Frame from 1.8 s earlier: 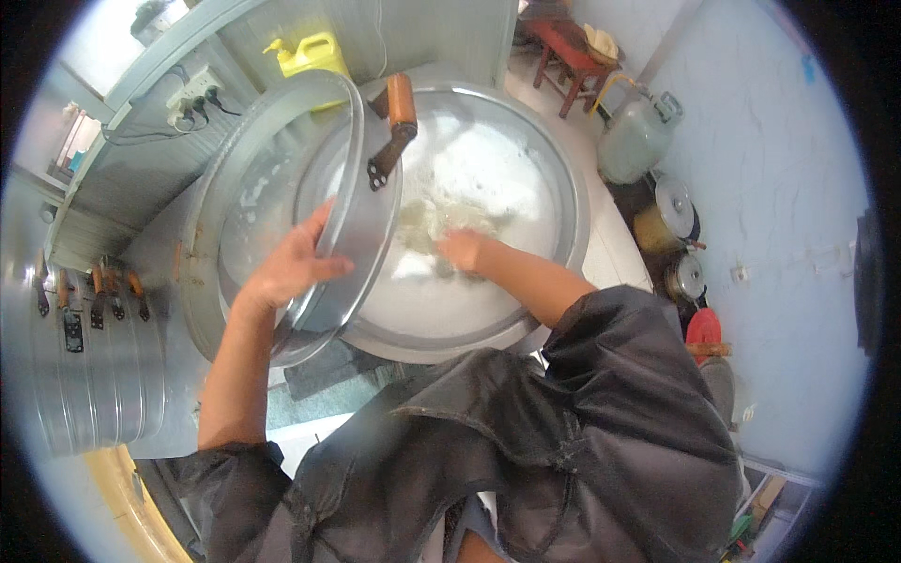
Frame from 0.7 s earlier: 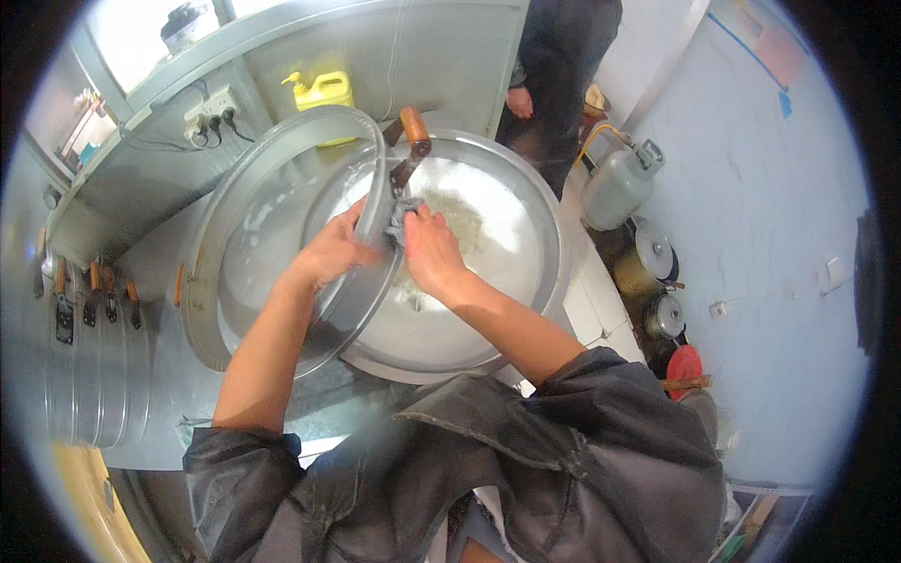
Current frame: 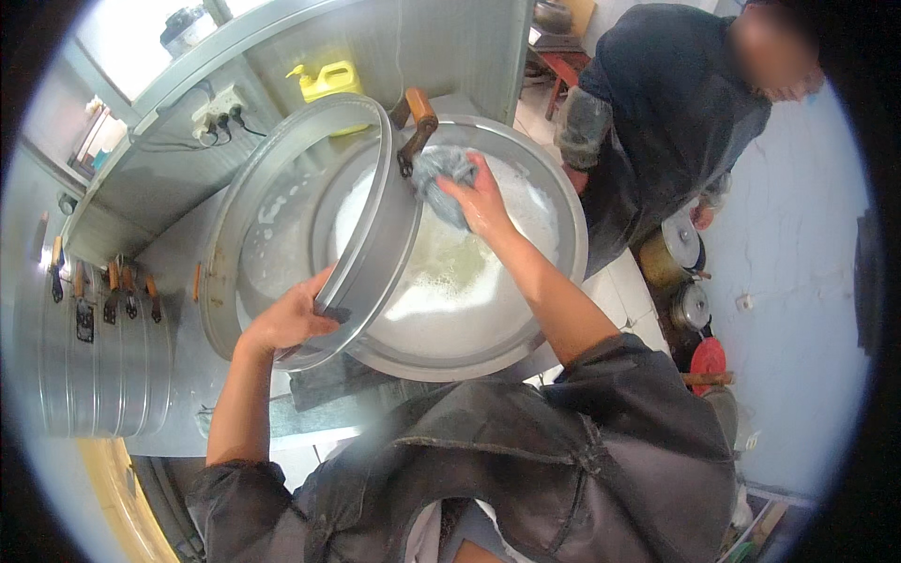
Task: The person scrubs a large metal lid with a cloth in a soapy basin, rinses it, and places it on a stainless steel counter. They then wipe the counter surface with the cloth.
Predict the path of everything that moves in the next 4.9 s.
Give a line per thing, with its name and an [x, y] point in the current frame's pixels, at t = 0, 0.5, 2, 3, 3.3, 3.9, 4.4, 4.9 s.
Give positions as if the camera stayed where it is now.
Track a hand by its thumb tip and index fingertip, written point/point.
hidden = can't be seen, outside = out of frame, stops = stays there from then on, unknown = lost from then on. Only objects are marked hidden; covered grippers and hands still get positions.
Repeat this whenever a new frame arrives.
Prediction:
metal steamer ring with wooden handles: [310, 232] [332, 227] [338, 225] [354, 229] [351, 230] [350, 234] [352, 243] [348, 235]
gray-blue dishcloth: [442, 183] [410, 150] [406, 124] [446, 294] [452, 299] [420, 157] [386, 130] [439, 259]
left hand: [333, 331]/[352, 266] [379, 281]/[389, 215] [354, 325]/[378, 257] [429, 174]/[428, 144] [360, 323]/[377, 260] [363, 341]/[385, 280] [366, 367]/[381, 304] [367, 337]/[358, 275]
right hand: [438, 181]/[447, 165] [406, 167]/[420, 157] [405, 130]/[423, 116] [433, 273]/[443, 254] [460, 294]/[453, 282] [397, 182]/[426, 157] [390, 126]/[395, 125] [442, 268]/[434, 251]

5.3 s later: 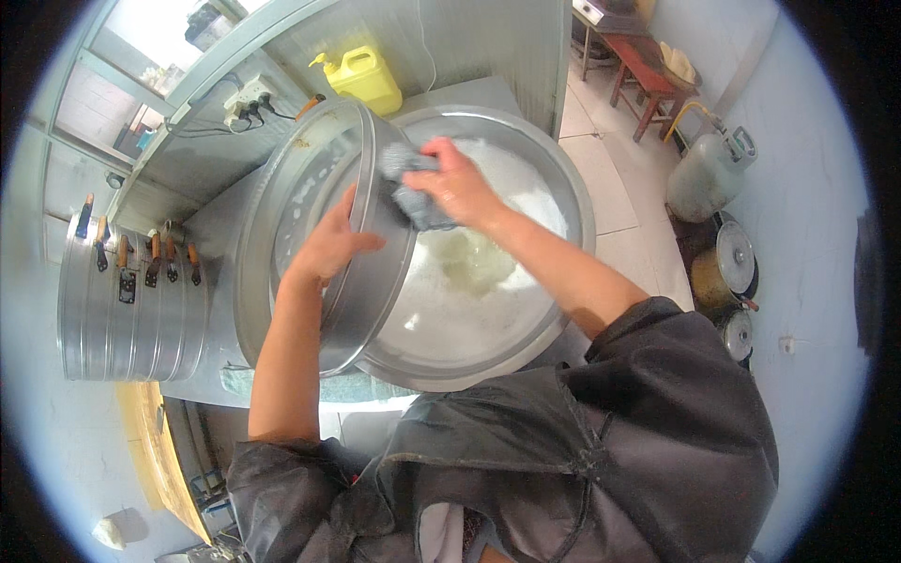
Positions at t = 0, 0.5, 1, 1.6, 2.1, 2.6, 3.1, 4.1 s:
metal steamer ring with wooden handles: [327, 236] [348, 233] [358, 235] [343, 237] [328, 239] [345, 245] [349, 238] [335, 240]
gray-blue dishcloth: [411, 183] [386, 190] [389, 131] [444, 247] [482, 250] [385, 132] [419, 170] [457, 229]
left hand: [380, 247]/[372, 186] [391, 289]/[385, 224] [387, 310]/[389, 243] [400, 244]/[396, 190] [360, 327]/[363, 262] [358, 377]/[371, 332] [386, 287]/[384, 222] [366, 316]/[374, 250]
right hand: [413, 172]/[428, 154] [388, 190]/[403, 162] [379, 135]/[393, 121] [432, 220]/[428, 226] [480, 257]/[471, 247] [385, 155]/[391, 123] [417, 166]/[427, 157] [467, 231]/[459, 211]

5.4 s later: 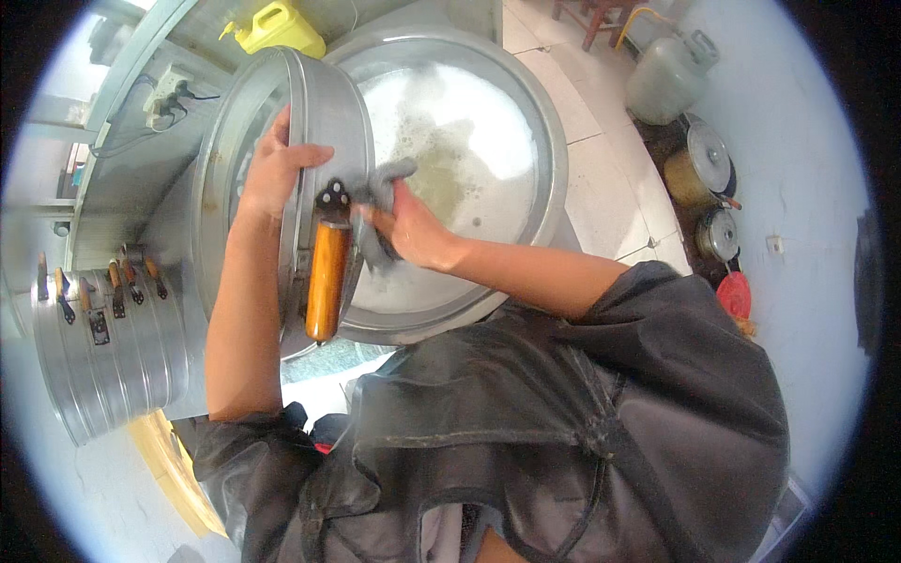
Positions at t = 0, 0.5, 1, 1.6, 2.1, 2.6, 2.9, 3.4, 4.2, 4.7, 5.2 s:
metal steamer ring with wooden handles: [286, 200] [273, 210] [272, 202] [287, 202] [276, 212] [255, 221] [238, 231] [240, 238] [228, 246] [236, 232] [237, 230]
gray-blue dishcloth: [381, 208] [415, 191] [332, 157] [337, 86] [368, 203] [393, 181] [339, 160] [419, 203] [344, 62] [291, 127] [302, 77]
left hand: [326, 153]/[317, 107] [312, 286]/[303, 207] [318, 241]/[313, 164] [335, 274]/[322, 196] [291, 183]/[288, 137] [300, 234]/[291, 177] [305, 226]/[303, 163] [306, 218]/[300, 157] [307, 266]/[306, 191] [318, 227]/[312, 159] [318, 224]/[314, 151]
right hand: [365, 211]/[376, 188] [424, 202]/[419, 193] [331, 141]/[325, 111] [330, 78]/[336, 76] [364, 192]/[375, 176] [399, 175]/[391, 159] [355, 146]/[353, 128] [407, 183]/[425, 156] [304, 33]/[329, 24] [294, 140]/[296, 115] [315, 75]/[330, 28]

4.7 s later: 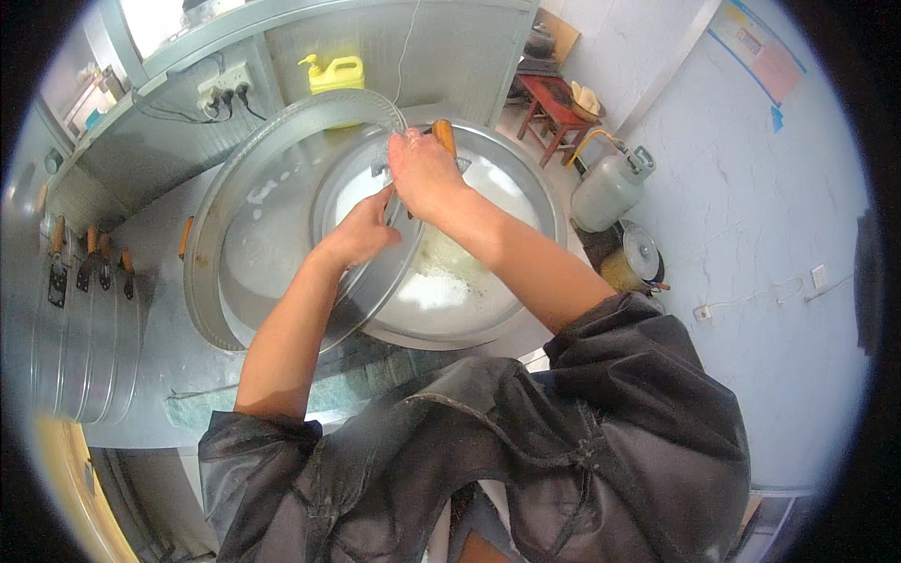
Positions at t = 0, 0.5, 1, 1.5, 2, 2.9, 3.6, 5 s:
metal steamer ring with wooden handles: [306, 222] [312, 219] [327, 217] [361, 211] [352, 204] [341, 199] [340, 196] [353, 193]
gray-blue dishcloth: [400, 152] [429, 119] [432, 160] [445, 257] [461, 198] [431, 269] [424, 183] [401, 177]
left hand: [396, 238]/[402, 184] [401, 233]/[408, 178] [398, 236]/[407, 187] [392, 244]/[395, 196] [373, 283]/[380, 229] [377, 272]/[392, 214] [377, 283]/[390, 222] [374, 248]/[390, 194]
right hand: [400, 163]/[405, 145] [443, 122]/[462, 96] [451, 126]/[436, 145] [454, 273]/[455, 257] [462, 199]/[455, 180] [446, 276]/[443, 260] [413, 152]/[422, 151] [388, 197]/[414, 176]

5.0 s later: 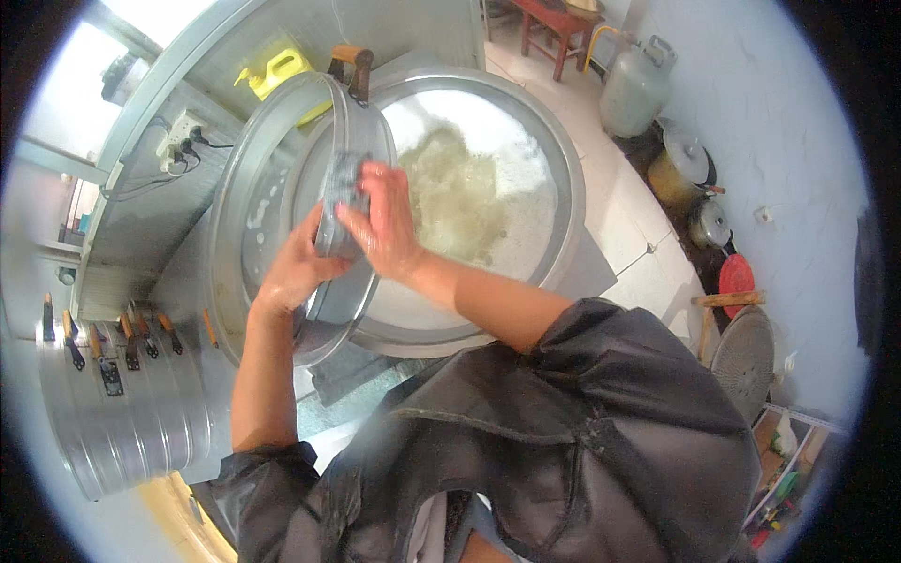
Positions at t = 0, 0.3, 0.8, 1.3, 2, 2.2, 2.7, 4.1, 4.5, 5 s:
metal steamer ring with wooden handles: [301, 221] [319, 228] [317, 228] [313, 244] [318, 241] [325, 254] [307, 238] [331, 230] [307, 235] [298, 227]
gray-blue dishcloth: [345, 183] [405, 150] [444, 272] [429, 170] [357, 120] [385, 141] [440, 253] [420, 142] [408, 266] [454, 263]
left hand: [343, 271]/[346, 201] [358, 310]/[361, 237] [369, 207]/[366, 155] [346, 375]/[357, 316] [364, 314]/[360, 244] [384, 348]/[372, 275] [359, 193]/[354, 151] [365, 328]/[371, 252] [368, 191]/[367, 142] [250, 384]/[250, 383]
right hand: [338, 212]/[360, 174] [387, 111]/[385, 121] [422, 251]/[424, 228] [428, 160]/[420, 140] [349, 134]/[364, 124] [357, 111]/[366, 119] [416, 230]/[428, 208] [385, 101]/[391, 103] [403, 275]/[408, 248] [375, 71]/[388, 62]

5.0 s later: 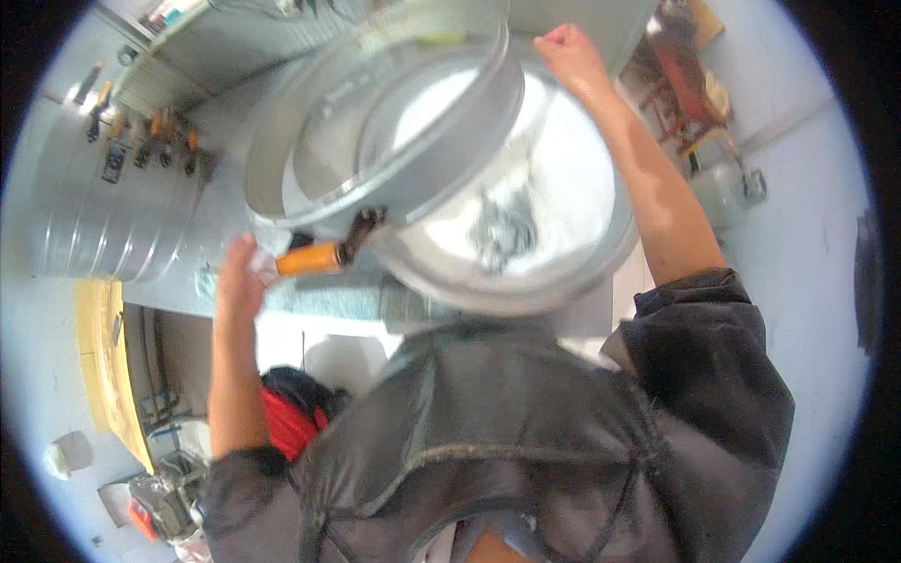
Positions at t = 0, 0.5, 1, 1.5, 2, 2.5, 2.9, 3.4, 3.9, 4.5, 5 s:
metal steamer ring with wooden handles: [383, 124] [343, 132] [249, 200] [221, 190] [253, 110] [697, 213] [735, 390] [694, 451] [664, 490] [660, 496] [660, 496]
left hand: [246, 237]/[243, 238] [313, 235]/[320, 230] [284, 322]/[263, 287] [264, 339]/[247, 323] [239, 377]/[217, 349] [453, 482]/[446, 366] [613, 421]/[638, 372] [691, 418]/[700, 408] [671, 436]/[675, 429] [630, 397]/[627, 395] [581, 403]/[587, 393]
right hand: [531, 43]/[546, 43] [497, 21]/[502, 15] [520, 77]/[523, 75] [522, 100]/[536, 83] [562, 191]/[582, 181] [649, 358]/[657, 361] [651, 417]/[652, 420] [621, 517]/[619, 522] [613, 519]/[610, 521] [648, 512]/[647, 508] [583, 503]/[581, 504]

